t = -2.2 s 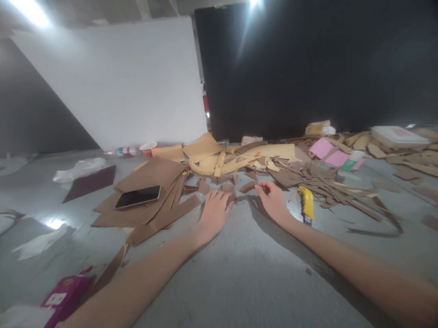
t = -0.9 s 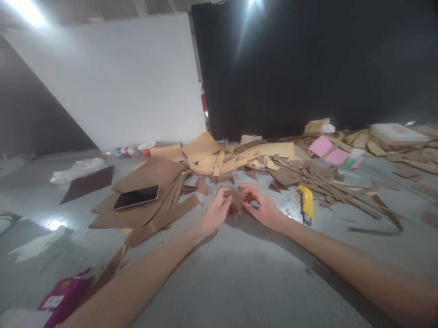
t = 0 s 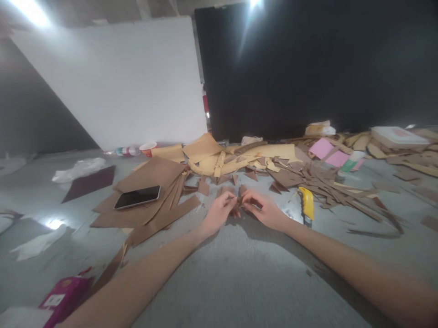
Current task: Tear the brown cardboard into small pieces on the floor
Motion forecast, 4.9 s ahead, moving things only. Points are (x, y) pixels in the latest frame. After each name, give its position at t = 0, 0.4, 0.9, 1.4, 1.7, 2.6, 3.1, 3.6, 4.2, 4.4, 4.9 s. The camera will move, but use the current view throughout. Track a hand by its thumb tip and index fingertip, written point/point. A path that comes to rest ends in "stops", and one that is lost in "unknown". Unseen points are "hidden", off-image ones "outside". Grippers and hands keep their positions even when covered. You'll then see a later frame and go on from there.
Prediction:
left hand: (239, 197)/(237, 204) (240, 197)/(236, 205) (239, 197)/(238, 208) (245, 205)/(240, 209) (244, 205)/(240, 209) (241, 202)/(237, 209) (245, 208)/(243, 207) (243, 206)/(241, 210) (242, 204)/(238, 211) stops

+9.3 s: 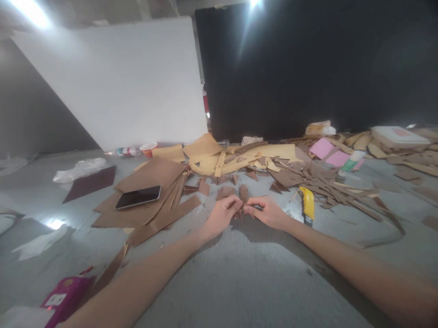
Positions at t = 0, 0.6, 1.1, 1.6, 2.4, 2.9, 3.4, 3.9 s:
curved brown cardboard strip: (244, 193) (244, 193) (243, 193) (244, 193) (244, 194) (242, 193) (244, 190) (255, 186)
small brown cardboard piece: (239, 210) (239, 209) (239, 209) (239, 209) (237, 208) (235, 203) (236, 195) (237, 194)
left hand: (243, 201)/(241, 212) (242, 201)/(240, 211) (242, 199)/(240, 210) (242, 199)/(240, 209) (241, 198)/(239, 209) (237, 194)/(236, 205) (232, 191)/(231, 200) (232, 191)/(231, 200)
right hand: (243, 208)/(250, 218) (244, 206)/(254, 217) (244, 205)/(251, 216) (243, 204)/(252, 215) (244, 204)/(251, 215) (247, 200)/(246, 206) (245, 206)/(233, 200) (250, 198)/(244, 189)

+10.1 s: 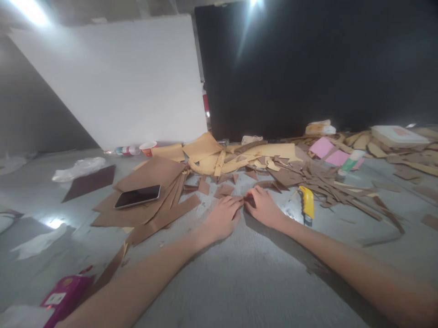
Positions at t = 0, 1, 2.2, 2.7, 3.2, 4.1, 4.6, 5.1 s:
right hand: (247, 201)/(247, 200) (246, 200)/(246, 201) (246, 199)/(242, 197) (245, 199)/(244, 201) (251, 203)/(241, 203) (249, 206)/(244, 208) (248, 210)/(242, 207) (247, 211)/(242, 206)

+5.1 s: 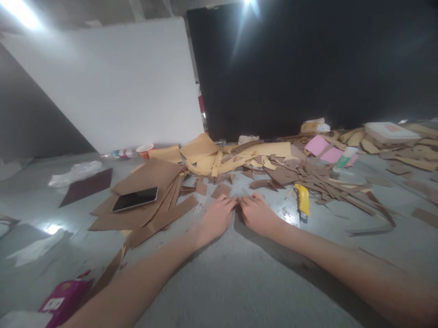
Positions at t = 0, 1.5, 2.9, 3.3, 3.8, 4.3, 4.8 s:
right hand: (244, 210)/(239, 206) (246, 210)/(246, 210) (241, 205)/(241, 206) (243, 201)/(244, 204) (244, 199)/(245, 202) (251, 194)/(252, 207) (248, 203)/(255, 214)

